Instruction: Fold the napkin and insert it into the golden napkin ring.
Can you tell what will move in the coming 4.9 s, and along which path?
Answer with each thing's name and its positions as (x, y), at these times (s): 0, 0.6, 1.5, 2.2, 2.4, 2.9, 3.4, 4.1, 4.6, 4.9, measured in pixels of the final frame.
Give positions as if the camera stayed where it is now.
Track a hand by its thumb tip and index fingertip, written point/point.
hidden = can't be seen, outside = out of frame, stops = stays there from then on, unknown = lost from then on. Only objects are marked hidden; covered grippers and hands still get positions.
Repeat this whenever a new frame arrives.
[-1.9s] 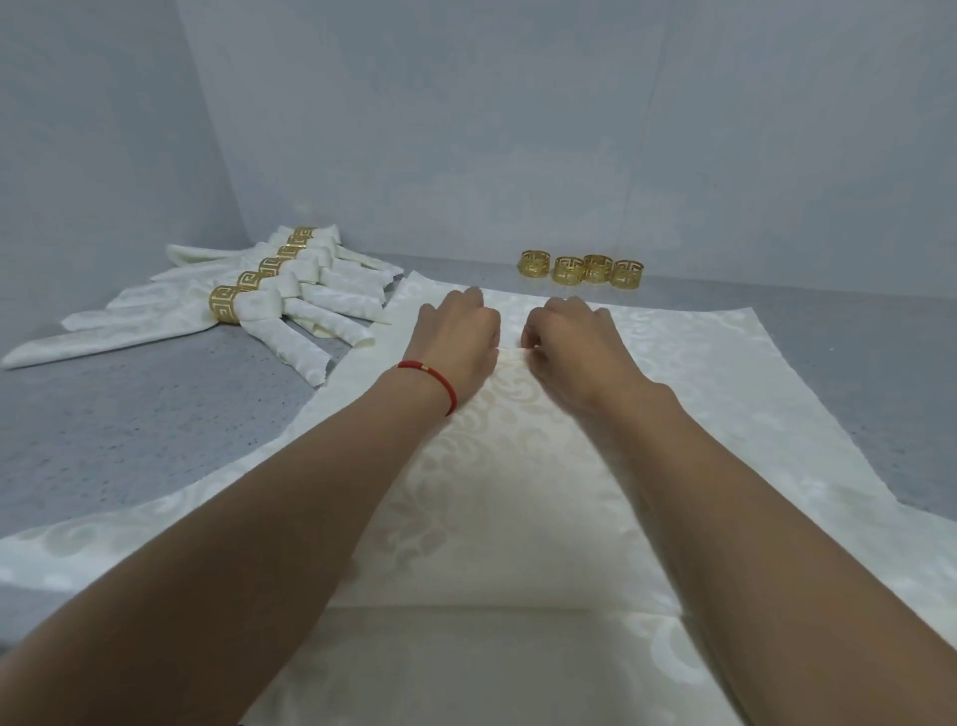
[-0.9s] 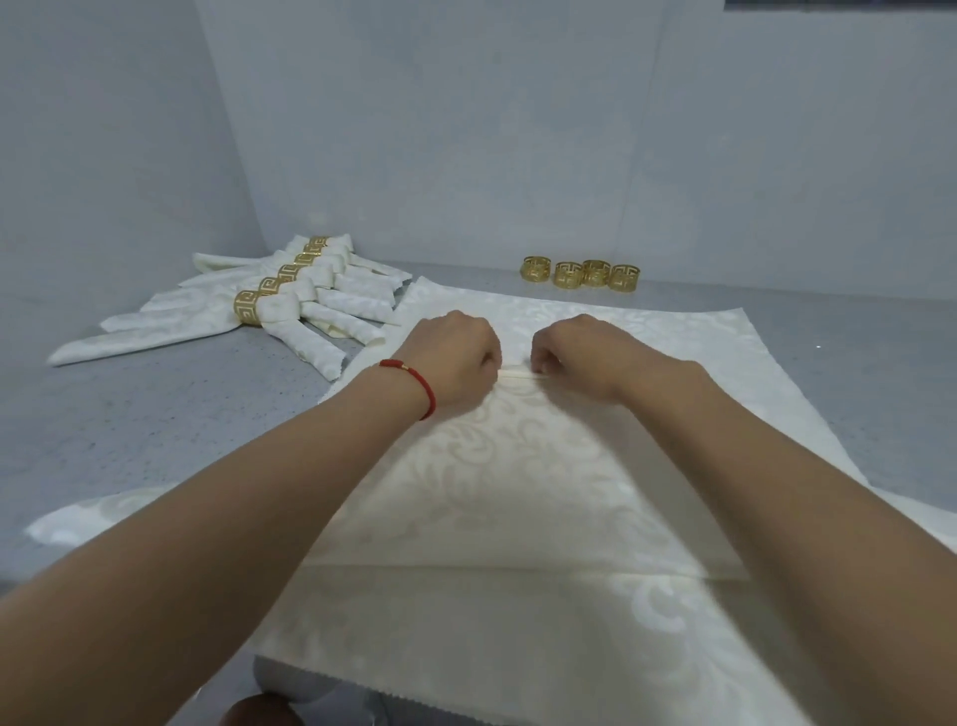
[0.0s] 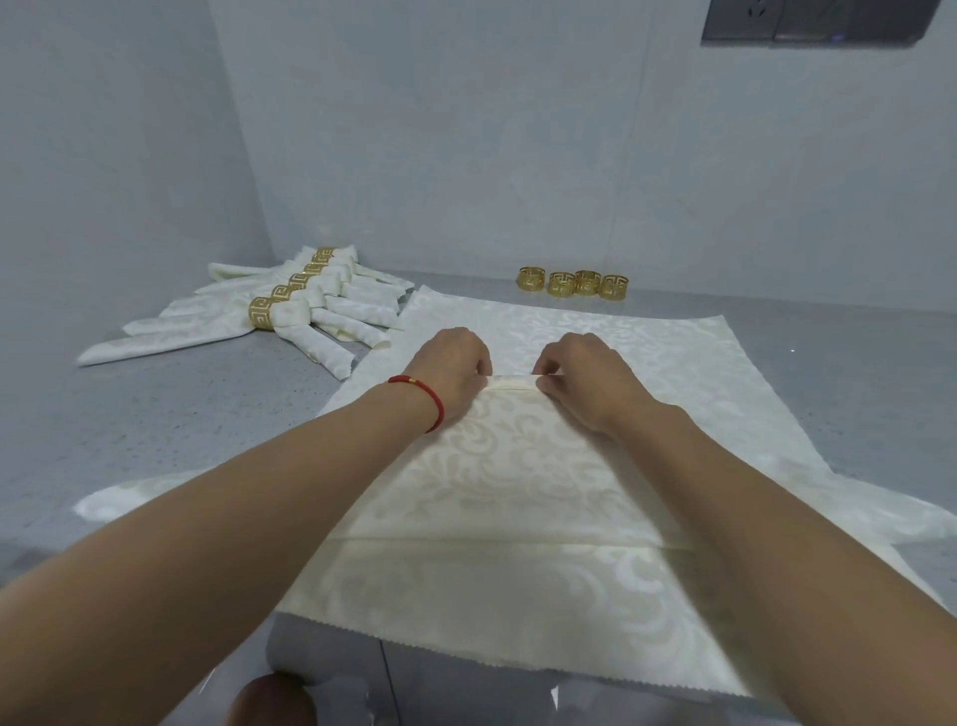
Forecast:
cream patterned cloth napkin: (508, 464) (510, 468) (518, 462) (512, 463) (515, 465) (518, 469) (519, 468) (516, 479) (514, 491) (510, 501)
left hand: (478, 373)/(487, 380) (472, 381)/(482, 383) (456, 384)/(477, 383) (455, 392)/(469, 398) (440, 398)/(463, 415) (446, 414)/(464, 427) (456, 419)/(462, 425) (437, 432)/(457, 438) (443, 452)/(462, 444) (433, 466)/(449, 473)
right hand: (544, 371)/(539, 372) (558, 383)/(551, 386) (575, 390)/(569, 390) (575, 416)/(573, 412) (589, 416)/(572, 420) (584, 442)/(585, 438) (595, 435)/(589, 439) (596, 454)/(584, 453) (585, 476)/(569, 470) (595, 499)/(590, 499)

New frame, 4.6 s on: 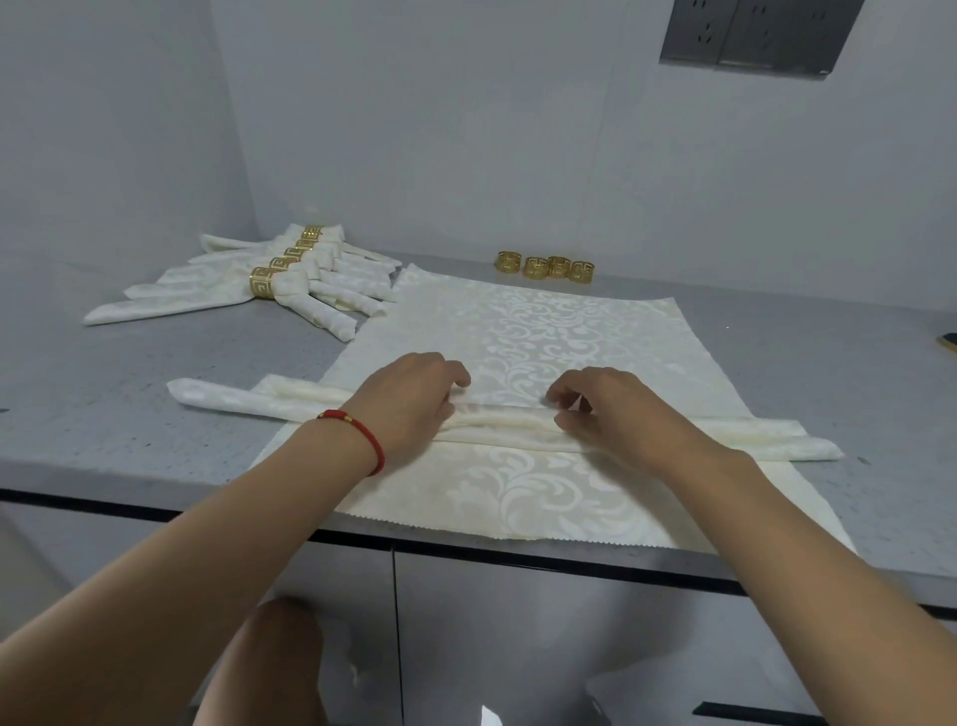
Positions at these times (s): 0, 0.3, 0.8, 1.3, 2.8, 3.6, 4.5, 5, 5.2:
cream patterned cloth napkin: (505, 428) (505, 432) (504, 439) (464, 432) (479, 441) (528, 445) (530, 444) (519, 433) (517, 417)
left hand: (446, 397)/(462, 391) (440, 406)/(454, 410) (427, 452)/(440, 455) (437, 410)/(440, 428) (430, 418)/(444, 442) (493, 441)/(454, 429) (492, 439)/(465, 423) (489, 426)/(469, 425) (499, 404)/(492, 407)
right hand: (564, 415)/(551, 411) (573, 430)/(569, 428) (556, 430)/(563, 442) (480, 418)/(482, 384) (457, 432)/(494, 376) (563, 434)/(586, 442) (590, 438)/(573, 440) (547, 431)/(571, 425) (548, 417)/(568, 412)

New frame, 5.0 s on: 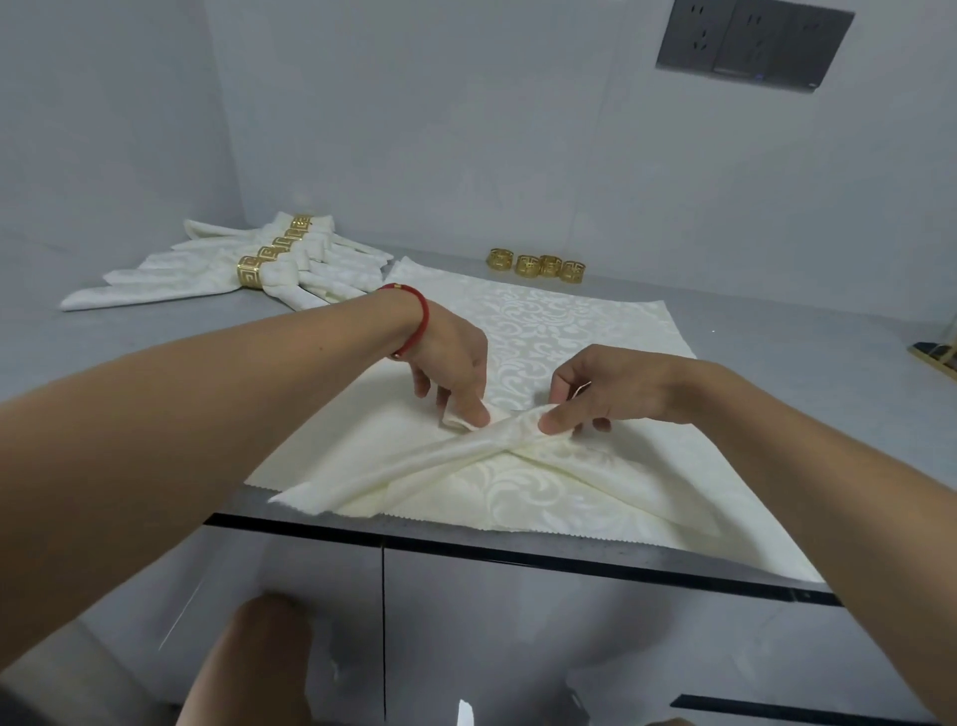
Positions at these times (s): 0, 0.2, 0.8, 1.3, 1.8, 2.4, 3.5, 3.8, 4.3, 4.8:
cream patterned cloth napkin: (513, 431) (511, 415) (508, 409) (516, 400) (520, 399) (520, 371) (456, 303) (455, 287) (470, 292) (474, 301)
golden napkin ring: (571, 271) (571, 271) (571, 271) (571, 271) (571, 271) (571, 271) (571, 272) (592, 260) (578, 302) (553, 311)
left hand: (484, 424)/(463, 422) (493, 402)/(486, 404) (510, 399)/(498, 389) (509, 395)/(503, 392) (515, 404)/(515, 380) (484, 360)/(489, 352) (440, 311)/(430, 304) (428, 306)/(420, 298) (434, 321)/(430, 308) (435, 323)/(435, 309)
right hand: (541, 430)/(564, 424) (542, 416)/(561, 411) (528, 415)/(518, 395) (538, 399)/(510, 391) (540, 399)/(525, 394) (580, 331)/(568, 350) (577, 273)/(578, 270) (589, 255)/(593, 259) (581, 299)/(585, 299) (551, 328)/(552, 292)

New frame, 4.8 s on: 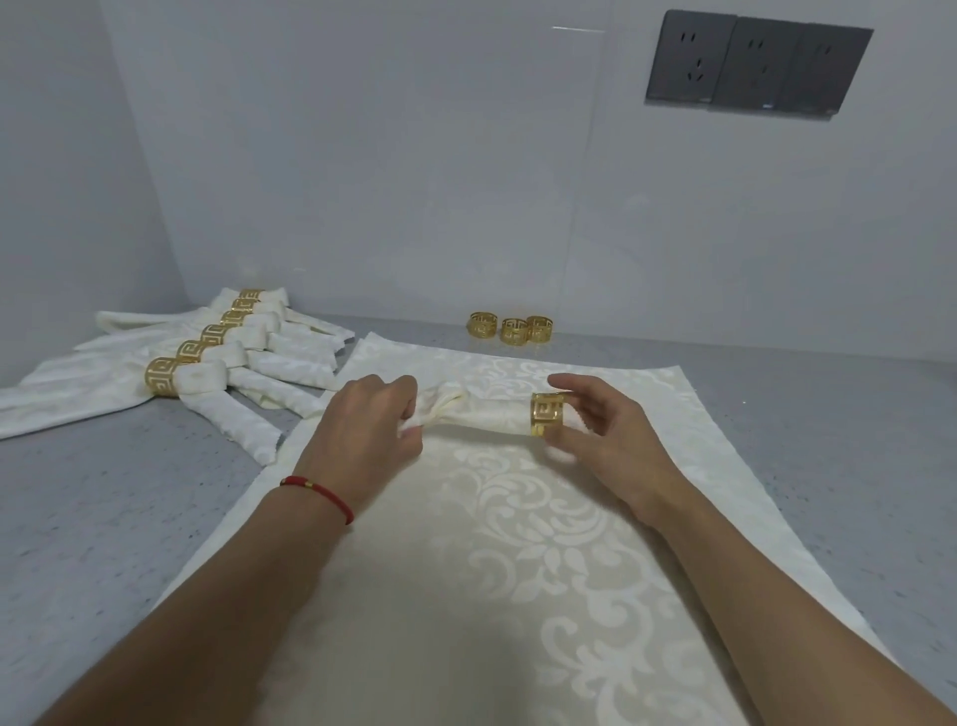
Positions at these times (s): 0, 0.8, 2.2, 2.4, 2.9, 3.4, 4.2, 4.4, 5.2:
cream patterned cloth napkin: (444, 404) (475, 415) (498, 434) (493, 429) (491, 419) (475, 423) (471, 424) (473, 434) (484, 440)
golden napkin ring: (547, 415) (509, 406) (529, 438) (523, 427) (484, 418) (464, 424) (466, 425) (471, 433) (484, 439)
left hand: (396, 434)/(393, 422) (431, 450)/(433, 435) (455, 437)/(460, 444) (472, 456)/(486, 415) (511, 436)/(500, 392) (488, 453)/(478, 398) (491, 455)/(476, 396) (493, 465)/(478, 410) (488, 440)/(473, 409)
right hand: (546, 436)/(544, 388) (511, 420)/(538, 394) (523, 436)/(528, 449) (533, 430)/(537, 446) (514, 413)/(521, 424) (516, 411)/(519, 423) (525, 401)/(530, 416) (515, 421)/(534, 445) (515, 397)/(543, 442)

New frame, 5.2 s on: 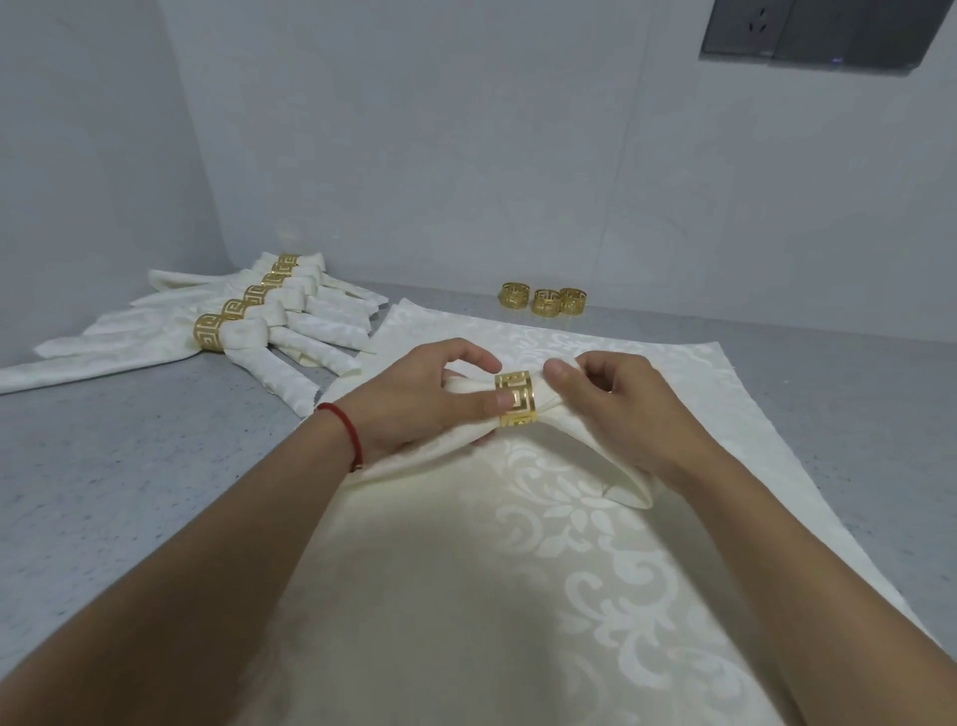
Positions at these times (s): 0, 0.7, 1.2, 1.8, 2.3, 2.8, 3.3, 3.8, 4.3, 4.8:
cream patterned cloth napkin: (516, 400) (498, 545) (499, 554) (497, 542) (497, 540) (254, 448) (157, 365) (173, 358) stops
golden napkin ring: (516, 398) (496, 543) (499, 551) (497, 540) (496, 538) (252, 446) (157, 361) (171, 356) stops
cream patterned cloth napkin: (538, 449) (538, 449) (538, 449) (538, 449) (538, 449) (538, 449) (538, 449) (538, 449) (538, 449) (550, 465)
left hand: (521, 398)/(505, 369) (440, 568)/(422, 499) (427, 573)/(387, 574) (457, 513)/(407, 525) (442, 504)/(404, 545) (178, 394)/(145, 447) (108, 355)/(115, 345) (105, 366)/(116, 311) (376, 451)/(359, 462) (384, 467)/(389, 476)
right hand: (548, 358)/(575, 405) (562, 604)/(579, 569) (558, 633)/(596, 575) (539, 535)/(575, 532) (539, 519)/(549, 507) (310, 434)/(330, 451) (220, 375)/(213, 387) (235, 357)/(244, 332) (663, 417)/(657, 413) (724, 447)/(711, 449)

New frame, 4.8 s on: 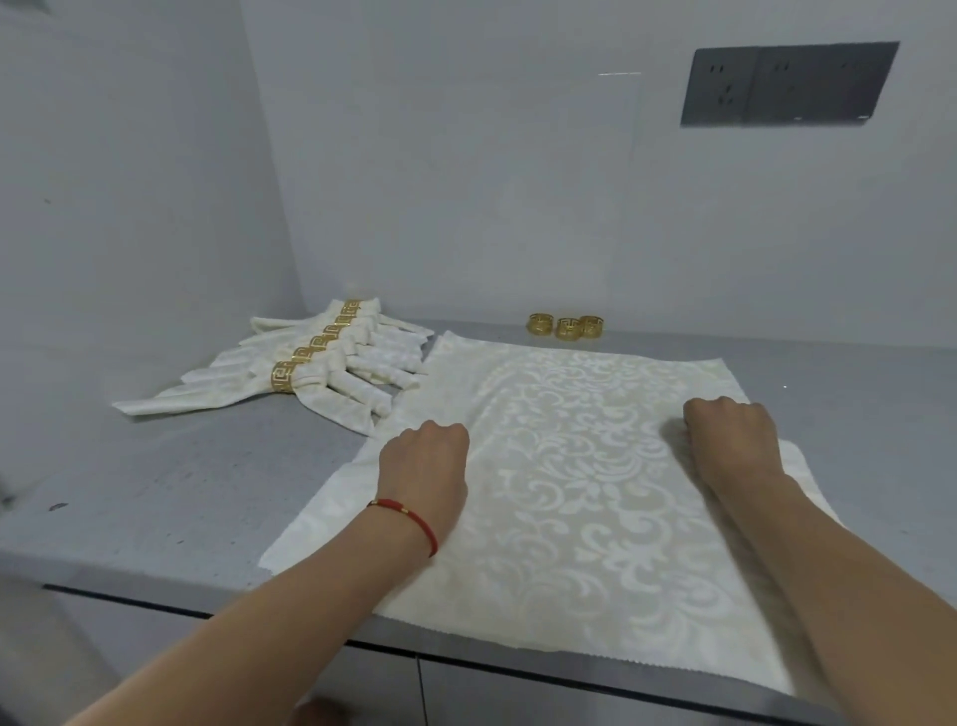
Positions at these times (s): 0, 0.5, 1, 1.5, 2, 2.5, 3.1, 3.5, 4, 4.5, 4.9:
cream patterned cloth napkin: (576, 464) (583, 463) (604, 467) (603, 465) (604, 467) (612, 468) (596, 473) (580, 491) (577, 537) (556, 484) (553, 494)
left hand: (441, 450)/(446, 455) (456, 428)/(463, 438) (484, 398)/(496, 403) (468, 408)/(476, 417) (463, 399)/(474, 406) (534, 444)/(539, 391) (649, 619)/(628, 631) (525, 641)/(523, 678) (512, 488)/(473, 532) (524, 382)/(506, 394) (550, 372)/(550, 364)
right hand: (716, 436)/(703, 437) (730, 423)/(729, 420) (801, 458)/(785, 451) (759, 441)/(762, 449) (821, 443)/(824, 451) (752, 564)/(762, 537) (674, 613)/(684, 631) outside (657, 518)/(649, 545) (603, 384)/(606, 364) (569, 406)/(573, 400)

